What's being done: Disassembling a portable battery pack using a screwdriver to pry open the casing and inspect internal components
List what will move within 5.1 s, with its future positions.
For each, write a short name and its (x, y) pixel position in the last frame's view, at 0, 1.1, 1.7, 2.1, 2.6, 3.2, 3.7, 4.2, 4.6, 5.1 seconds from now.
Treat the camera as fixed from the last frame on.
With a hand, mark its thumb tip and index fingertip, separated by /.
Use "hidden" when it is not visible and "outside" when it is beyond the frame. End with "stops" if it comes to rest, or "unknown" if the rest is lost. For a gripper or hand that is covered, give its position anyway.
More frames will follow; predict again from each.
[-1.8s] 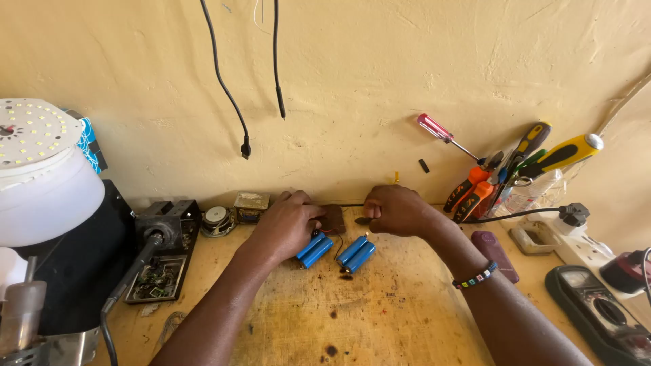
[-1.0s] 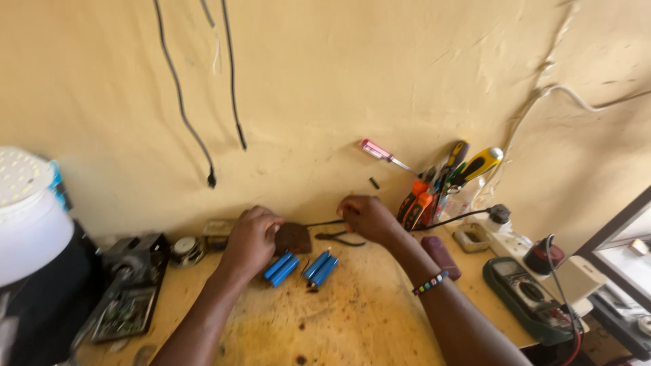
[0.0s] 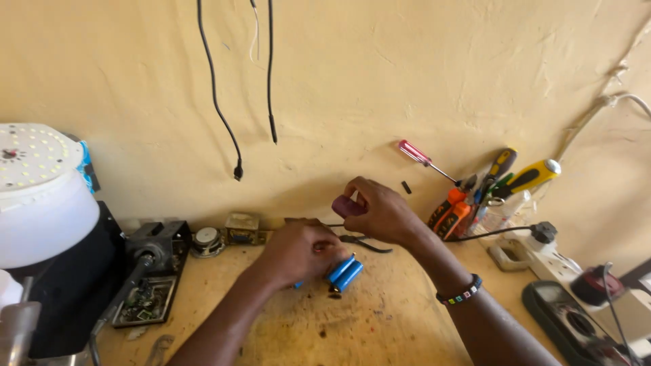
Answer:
purple power bank: (348, 207) (342, 220) (336, 222) (328, 221) (331, 225) (327, 224) (325, 225) (310, 222) (314, 227) (319, 230)
metal tweezers: hidden hidden hidden hidden hidden hidden hidden (385, 199) (353, 222) (360, 207)
pair of blue battery cells: (346, 272) (301, 263) (297, 278) stops
pair of blue battery cells: (298, 284) (275, 279) (253, 274) stops
left hand: (343, 256)/(341, 251) (313, 246)/(313, 231) (327, 227)/(318, 206) (318, 202)/(324, 204) (319, 202)/(326, 212) (334, 212)/(317, 197) (327, 207)/(321, 203) (301, 202)/(310, 204) (296, 198)/(307, 212) (299, 196)/(298, 209)
right hand: (347, 222)/(346, 196) (342, 235)/(339, 210) (331, 224)/(331, 193) (330, 214)/(325, 202) (333, 212)/(326, 208) (378, 186)/(384, 179) (490, 184)/(487, 181) (406, 171)/(396, 169) (347, 225)/(344, 228) (345, 216)/(358, 206)

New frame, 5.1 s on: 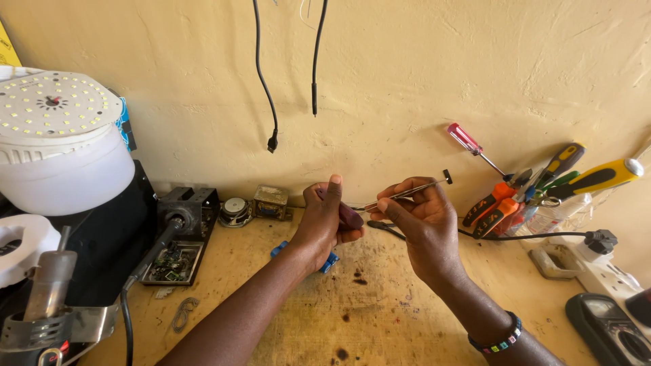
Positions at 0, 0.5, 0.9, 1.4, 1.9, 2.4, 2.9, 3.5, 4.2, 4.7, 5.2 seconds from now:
purple power bank: (348, 215) (343, 212) (339, 208) (344, 206) (341, 202) (344, 205) (344, 205) (344, 204) (345, 202) (344, 196) (346, 197)
metal tweezers: (401, 194) (400, 204) (399, 208) (389, 242) (369, 248) (410, 199) (409, 198) (413, 204) (394, 206) (413, 193) (421, 193)
left hand: (333, 176)/(330, 190) (347, 177)/(327, 182) (353, 177)/(327, 183) (349, 175)/(326, 186) (342, 176)/(326, 188) (355, 193)/(323, 183) (358, 205)/(335, 183) (360, 200)/(333, 182) (360, 193)/(330, 181) (358, 197)/(333, 177) (351, 190)/(333, 174)
right hand: (382, 203)/(398, 193) (368, 212)/(381, 205) (366, 214)/(376, 206) (368, 220)/(362, 213) (361, 221)/(356, 211) (376, 202)/(381, 195) (381, 210)/(380, 203) (374, 209)/(377, 196) (374, 202)/(373, 193) (383, 203)/(381, 193) (389, 198)/(390, 189)

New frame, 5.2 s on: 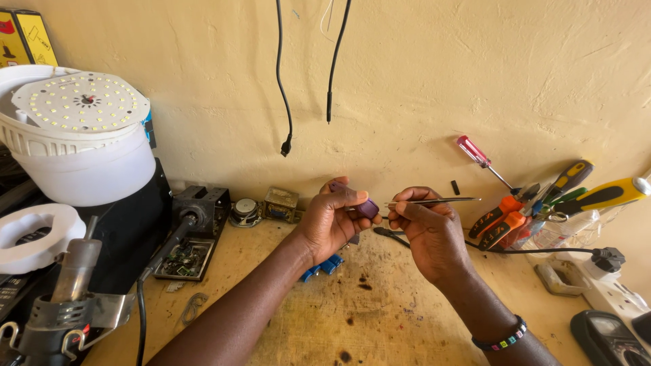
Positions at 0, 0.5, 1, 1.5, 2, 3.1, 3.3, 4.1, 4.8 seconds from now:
metal tweezers: (431, 201) (424, 200) (424, 200) (427, 207) (428, 209) (425, 218) (422, 224) (427, 211) (414, 237)
left hand: (363, 196)/(345, 180) (359, 193)/(345, 179) (364, 200)/(340, 180) (372, 212)/(347, 180) (373, 215)/(348, 179) (371, 209)/(343, 178) (366, 203)/(342, 179) (372, 210)/(345, 179) (363, 203)/(337, 188)
right hand: (399, 205)/(400, 196) (392, 208)/(401, 200) (390, 207)/(398, 201) (398, 218)/(401, 212) (396, 222)/(399, 215) (388, 221)/(391, 215) (384, 219)/(387, 216) (392, 216)/(405, 215) (374, 224)/(389, 231)

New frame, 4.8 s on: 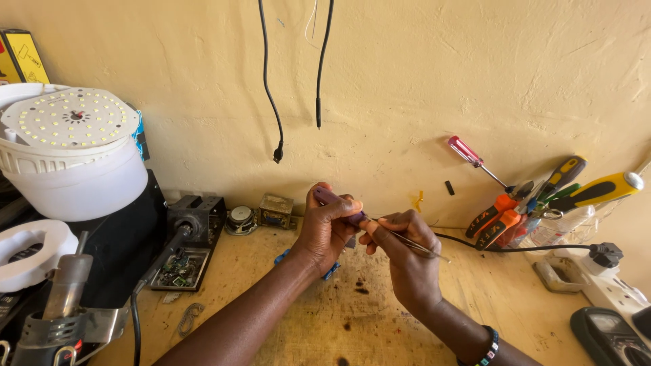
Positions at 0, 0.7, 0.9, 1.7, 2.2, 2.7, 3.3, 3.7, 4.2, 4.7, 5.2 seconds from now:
metal tweezers: (407, 240) (422, 225) (420, 230) (415, 230) (413, 242) (416, 239) (414, 233) (406, 247) (398, 244) (419, 222) (414, 213)
left hand: (356, 207)/(330, 192) (366, 223)/(347, 186) (364, 221)/(344, 188) (364, 223)/(340, 191) (361, 211)/(333, 189) (350, 208)/(332, 186) (360, 211)/(335, 188) (362, 211)/(335, 188) (357, 212)/(331, 185) (348, 204)/(321, 178) (355, 212)/(332, 182)
right hand: (367, 228)/(382, 235) (375, 231)/(394, 235) (373, 232)/(390, 237) (370, 232)/(391, 236) (366, 227)/(378, 238) (371, 223)/(368, 221) (372, 223)/(374, 226) (372, 224)/(371, 219) (365, 223)/(365, 219) (379, 211)/(390, 213) (384, 214)/(385, 202)

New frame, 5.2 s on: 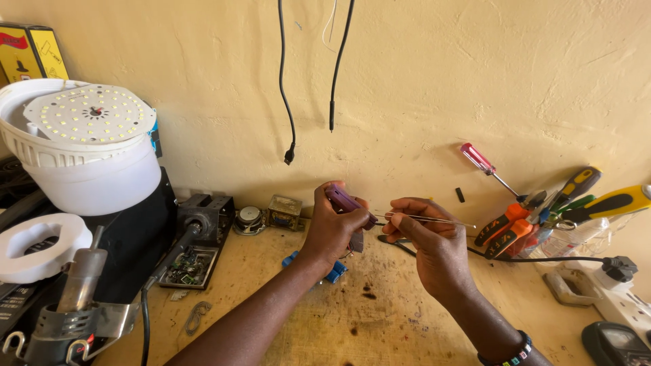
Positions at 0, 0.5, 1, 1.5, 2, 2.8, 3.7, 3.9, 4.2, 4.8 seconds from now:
purple power bank: (349, 205) (362, 215) (364, 217) (366, 219) (367, 214) (367, 215) (369, 210) (371, 208) (371, 208) (374, 213)
metal tweezers: (424, 219) (420, 225) (418, 225) (422, 225) (400, 266) (422, 233) (428, 227) (417, 242) (410, 249) (428, 217)
left hand: (364, 215)/(342, 185) (389, 237)/(365, 192) (393, 231)/(369, 194) (391, 233)/(370, 197) (377, 216)/(368, 195) (392, 216)/(364, 178) (369, 227)/(360, 195) (364, 229)/(364, 201) (363, 230)/(362, 199) (366, 228)/(367, 196)
right hand: (394, 218)/(395, 206) (392, 217)/(387, 209) (387, 218)/(383, 212) (391, 215)/(385, 207) (382, 236)/(371, 221) (392, 217)/(383, 210) (397, 215)/(387, 209) (389, 221)/(382, 215) (385, 222)/(377, 215) (400, 208)/(395, 202)

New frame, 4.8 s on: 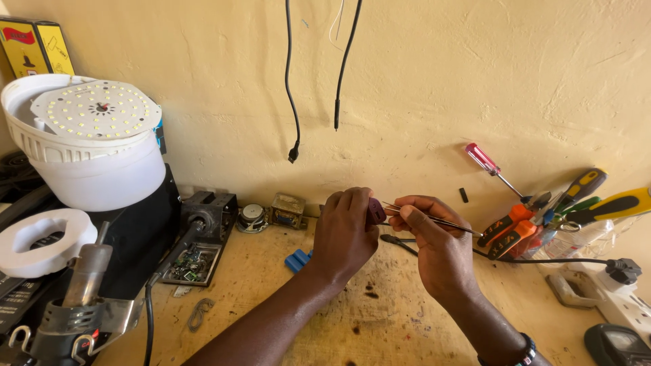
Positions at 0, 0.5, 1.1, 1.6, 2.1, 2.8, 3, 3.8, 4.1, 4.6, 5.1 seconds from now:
purple power bank: (375, 212) (376, 214) (373, 218) (374, 218) (375, 215) (366, 206) (379, 214) (371, 214) (364, 212) (362, 208) (341, 193)
purple casing cover: hidden hidden hidden hidden hidden hidden hidden (397, 218) (410, 221) (486, 294) hidden
metal tweezers: (430, 218) (432, 217) (430, 222) (427, 226) (410, 255) (422, 228) (415, 221) (435, 213) (444, 207) (431, 244) (420, 275)
left hand: (367, 228)/(369, 196) (369, 225)/(372, 198) (366, 219)/(373, 203) (366, 221)/(372, 199) (366, 218)/(373, 199) (370, 229)/(367, 197) (382, 240)/(382, 208) (378, 225)/(378, 202) (369, 215)/(374, 200) (358, 212)/(369, 197) (341, 193)/(350, 179)
right hand: (402, 208)/(397, 202) (405, 208)/(399, 202) (401, 212)/(395, 206) (400, 215)/(391, 209) (387, 224)/(380, 213) (382, 221)/(384, 199) (370, 236)/(381, 198) (393, 213)/(402, 189) (407, 207)/(409, 187) (461, 285)/(478, 275) (430, 263)/(412, 255)

